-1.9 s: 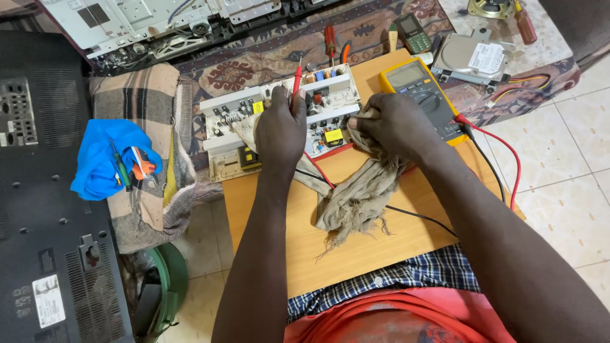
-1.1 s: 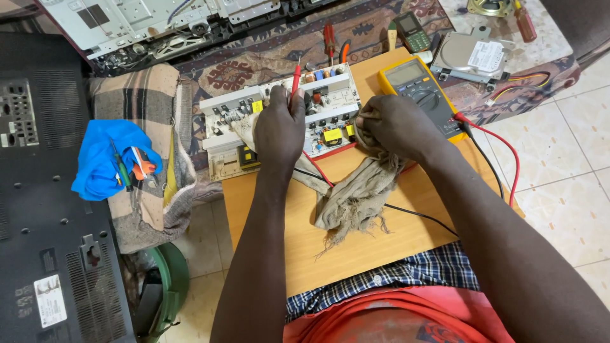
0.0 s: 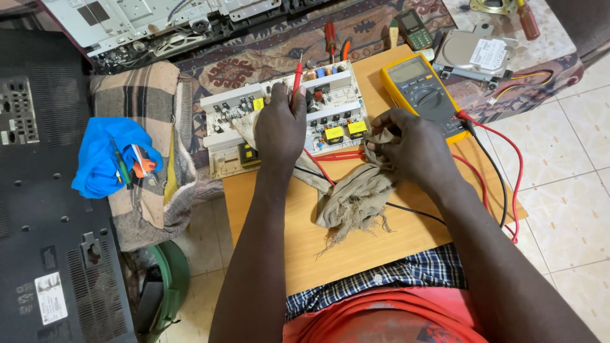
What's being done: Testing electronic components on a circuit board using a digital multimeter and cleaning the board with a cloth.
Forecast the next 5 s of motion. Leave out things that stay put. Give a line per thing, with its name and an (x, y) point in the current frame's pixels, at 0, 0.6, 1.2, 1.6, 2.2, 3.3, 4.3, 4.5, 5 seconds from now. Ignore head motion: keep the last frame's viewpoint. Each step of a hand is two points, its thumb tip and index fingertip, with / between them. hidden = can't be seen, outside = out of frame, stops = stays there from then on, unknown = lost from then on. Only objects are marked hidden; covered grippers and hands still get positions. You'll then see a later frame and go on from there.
right hand: (374, 149)/(376, 130) (377, 142)/(374, 129) (370, 135)/(368, 125) (367, 137)/(380, 133) (365, 137)/(358, 120) (369, 143)/(367, 124) (360, 140)/(366, 131) (356, 132)/(370, 126) (353, 132)/(354, 114)

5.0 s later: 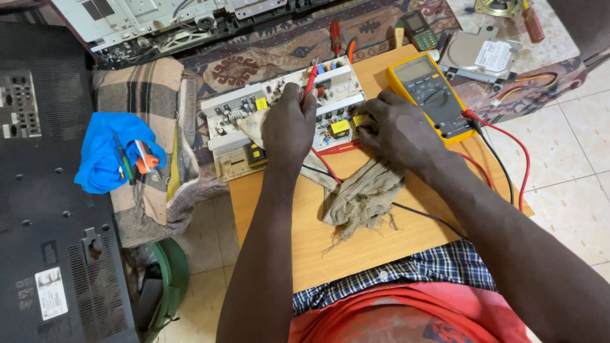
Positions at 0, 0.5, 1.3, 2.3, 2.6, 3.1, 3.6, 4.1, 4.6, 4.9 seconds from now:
right hand: (360, 132)/(361, 113) (372, 138)/(371, 121) (366, 132)/(362, 115) (347, 142)/(346, 131) (346, 144)/(338, 123) (343, 147)/(341, 126) (349, 146)/(344, 127) (353, 135)/(352, 127) (345, 148)/(343, 135) (336, 149)/(341, 143)

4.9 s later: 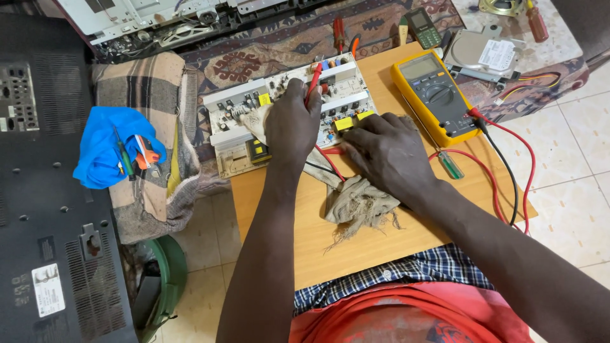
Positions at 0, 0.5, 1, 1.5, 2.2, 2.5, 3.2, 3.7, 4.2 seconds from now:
frayed beige cloth: (360, 196) (362, 194) (360, 195) (363, 192) (365, 192) (363, 191) (365, 192) (365, 191) (369, 187)
right hand: (340, 145)/(345, 139) (345, 138)/(348, 130) (346, 147)/(341, 136) (341, 139)/(347, 113) (347, 137)/(351, 115) (352, 136)/(363, 121) (350, 143)/(353, 123) (341, 128)/(336, 116) (354, 129)/(355, 120)

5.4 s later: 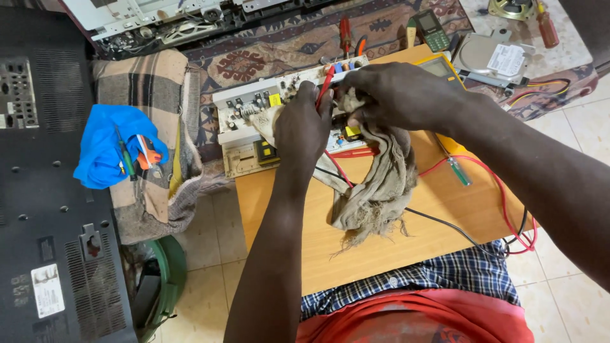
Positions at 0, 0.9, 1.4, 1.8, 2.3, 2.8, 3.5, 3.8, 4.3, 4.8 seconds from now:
right hand: (355, 119)/(342, 92) (349, 147)/(338, 140) (342, 150)/(339, 144) (343, 146)/(345, 138) (349, 145)/(353, 140) (348, 145)/(340, 139) (344, 137)/(338, 139) (391, 71)/(394, 86) (376, 125)/(384, 116) (372, 144)/(359, 116)

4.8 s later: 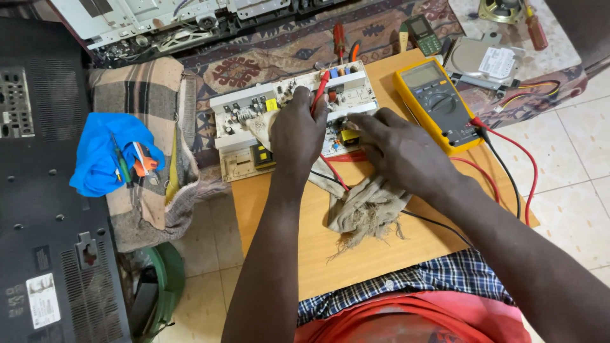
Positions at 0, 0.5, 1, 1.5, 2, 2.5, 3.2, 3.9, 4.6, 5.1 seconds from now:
white power supply circuit board: (294, 120) (295, 120) (292, 122) (290, 121) (292, 120) (295, 118) (298, 114) (299, 112) (298, 111) (303, 108)
red multimeter probe: (321, 88) (321, 88) (320, 88) (319, 87) (322, 88) (339, 88) (344, 88) (346, 82) (345, 81) (353, 82)
left hand: (324, 96)/(315, 104) (327, 96)/(315, 105) (323, 96)/(314, 105) (322, 96)/(313, 107) (324, 97)/(314, 107) (330, 99)/(322, 100) (330, 103)/(319, 101) (332, 104)/(319, 98) (333, 103)/(319, 96) (335, 108)/(325, 105)
right hand: (366, 148)/(352, 121) (372, 141)/(366, 131) (362, 145)/(360, 129) (360, 142)/(361, 126) (364, 138)/(360, 125) (358, 138)/(359, 131) (362, 139)/(380, 129) (362, 148)/(376, 144) (354, 128)/(372, 124) (349, 151)/(359, 138)

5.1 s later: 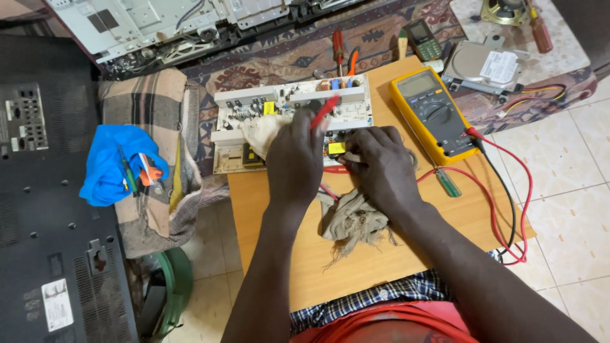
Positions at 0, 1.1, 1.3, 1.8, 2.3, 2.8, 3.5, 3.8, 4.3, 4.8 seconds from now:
white power supply circuit board: (294, 123) (294, 123) (295, 121) (278, 102) (269, 100) (281, 101) (288, 109) stops
frayed beige cloth: (354, 212) (358, 227) (358, 227) (362, 224) (361, 227) (361, 230) (361, 230) (358, 235) (359, 236) (360, 230)
red multimeter probe: (324, 111) (306, 170) stops
left hand: (323, 123)/(315, 119) (206, 108)/(204, 133) (246, 105)/(217, 124) (218, 119)/(204, 118) (249, 154)/(206, 135) (249, 157)/(201, 127) (282, 177)/(232, 142) (278, 180)/(240, 150) (273, 176)/(240, 148) (280, 176)/(238, 147)
right hand: (342, 162)/(350, 149) (344, 163)/(352, 149) (347, 163)/(350, 150) (356, 137)/(362, 130) (349, 142)/(351, 129) (336, 157)/(328, 140) (347, 159)/(346, 136) (326, 149)/(329, 137) (312, 161)/(306, 153) (314, 160)/(305, 159)

